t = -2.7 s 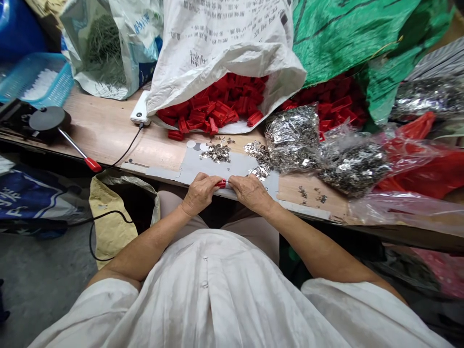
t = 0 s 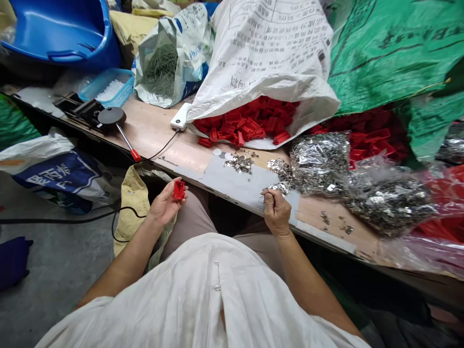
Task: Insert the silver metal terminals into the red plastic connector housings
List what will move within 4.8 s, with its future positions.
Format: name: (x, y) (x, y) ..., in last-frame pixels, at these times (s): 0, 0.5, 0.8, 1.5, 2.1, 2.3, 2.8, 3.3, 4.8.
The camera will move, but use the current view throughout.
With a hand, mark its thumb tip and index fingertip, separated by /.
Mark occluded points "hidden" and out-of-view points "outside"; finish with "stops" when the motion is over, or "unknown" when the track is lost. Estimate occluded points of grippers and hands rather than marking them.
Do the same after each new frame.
red plastic connector housing: (205, 142) (205, 142) (205, 142) (206, 141) (223, 162) stops
left hand: (175, 183)/(181, 179) (183, 191)/(180, 178) (220, 173)/(218, 160) (212, 144)/(197, 128) (220, 153)/(217, 139) (207, 143)/(211, 132) (206, 147)/(210, 132) (207, 140)/(211, 134) (223, 145)/(222, 127)

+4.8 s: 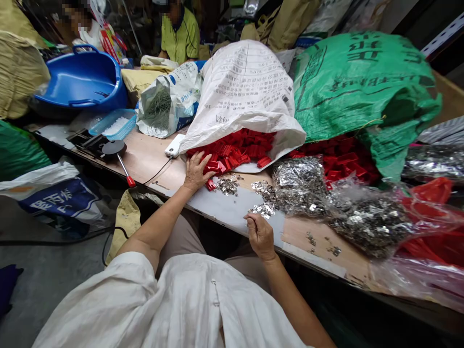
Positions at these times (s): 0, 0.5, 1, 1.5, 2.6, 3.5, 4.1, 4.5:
red plastic connector housing: (210, 185) (210, 185) (210, 185) (211, 193) (221, 226) (225, 243) (226, 248) (221, 257)
thin metal pick tool: (246, 217) (259, 214) (270, 213) (254, 207) (243, 219) (233, 231) (235, 233) (238, 242)
left hand: (212, 171)/(210, 156) (203, 188)/(214, 180) (207, 187)/(214, 184) (213, 195)/(210, 180) (219, 221)/(225, 219) (225, 233)/(227, 235) (227, 238)/(234, 233) (231, 241)/(237, 235)
right hand: (249, 220)/(244, 219) (264, 217)/(259, 216) (270, 216)/(269, 215) (255, 210)/(253, 209) (243, 220)/(240, 217) (234, 232)/(232, 231) (231, 238)/(228, 237) (226, 248)/(226, 244)

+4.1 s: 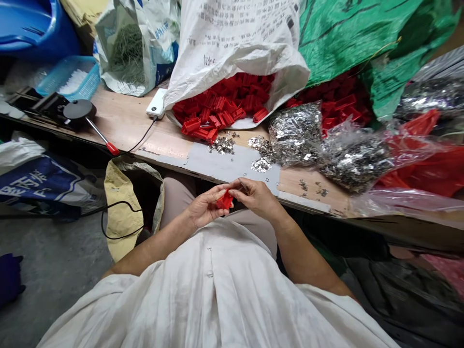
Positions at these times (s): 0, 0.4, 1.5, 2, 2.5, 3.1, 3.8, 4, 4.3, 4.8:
red plastic connector housing: (225, 201) (221, 210) (219, 191) (220, 192) (221, 195) (219, 193) (222, 169) (224, 170) (223, 169) (227, 169)
thin metal pick tool: (233, 187) (237, 194) (226, 183) (227, 187) (225, 189) (223, 184) (234, 155) (232, 157) (231, 156) (234, 153)
left hand: (226, 192)/(232, 188) (230, 193)/(235, 189) (221, 175)/(225, 183) (223, 177)/(226, 184) (223, 179)/(222, 189) (221, 176)/(221, 186) (226, 174)/(225, 164) (225, 174)/(227, 166) (223, 173)/(224, 165) (227, 172)/(229, 166)
right hand: (230, 192)/(226, 192) (226, 201)/(225, 198) (230, 189)/(229, 197) (232, 191)/(230, 198) (230, 193)/(230, 198) (226, 189)/(228, 194) (236, 159)/(231, 157) (233, 159)/(230, 159) (232, 161)/(230, 160) (238, 158)/(232, 158)

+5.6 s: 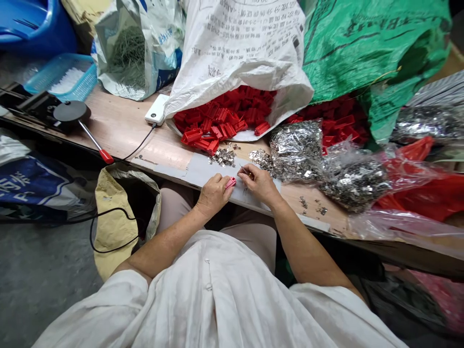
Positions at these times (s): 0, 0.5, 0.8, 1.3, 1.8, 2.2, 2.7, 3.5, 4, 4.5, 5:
thin metal pick tool: (243, 169) (242, 169) (240, 169) (239, 175) (235, 183) stops
left hand: (232, 188)/(231, 181) (234, 189)/(232, 183) (234, 189)/(232, 183) (232, 189)/(235, 181) (224, 188)/(233, 183) stops
right hand: (240, 175)/(238, 175) (238, 176)/(237, 178) (238, 176)/(237, 178) (237, 179)/(235, 181) (237, 184)/(235, 189) (236, 184)/(236, 189) (239, 185)/(237, 190) stops

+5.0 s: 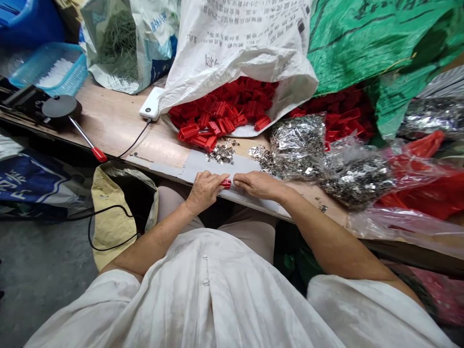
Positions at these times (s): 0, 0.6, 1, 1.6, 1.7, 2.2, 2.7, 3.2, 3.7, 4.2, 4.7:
left hand: (224, 186)/(229, 175) (228, 186)/(227, 174) (230, 187)/(227, 173) (228, 187)/(224, 185) stops
right hand: (237, 183)/(238, 189) (239, 184)/(233, 179) (233, 188)/(227, 183) (231, 186)/(226, 184) (230, 185)/(226, 184) (229, 183)/(228, 185) (231, 183)/(231, 185) (236, 184)/(233, 186) stops

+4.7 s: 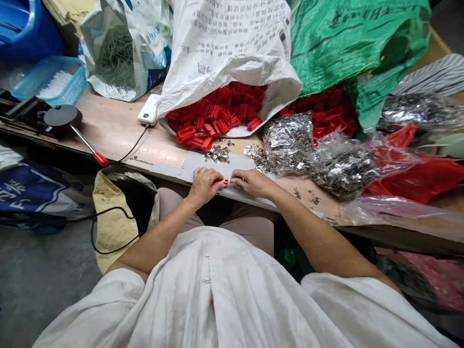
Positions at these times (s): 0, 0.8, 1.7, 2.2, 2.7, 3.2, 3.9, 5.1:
red plastic connector housing: (223, 183) (223, 182) (223, 183) (222, 182) (216, 183) (199, 183) (163, 189) hidden
thin metal pick tool: (230, 181) (230, 179) (231, 182) (244, 186) (245, 190) (244, 192) (244, 194) (261, 183)
left hand: (227, 183)/(223, 182) (226, 183)/(223, 182) (227, 184)/(224, 181) (222, 186)/(230, 180) (221, 187)/(216, 165) (195, 179)/(199, 170) (157, 184)/(161, 177) (186, 140)/(185, 138)
right hand: (233, 181)/(233, 185) (233, 180)/(233, 184) (233, 184)/(232, 187) (246, 187)/(244, 191) (248, 190)/(245, 194) (246, 194)/(243, 195) (246, 196)/(243, 196) (262, 186)/(260, 185)

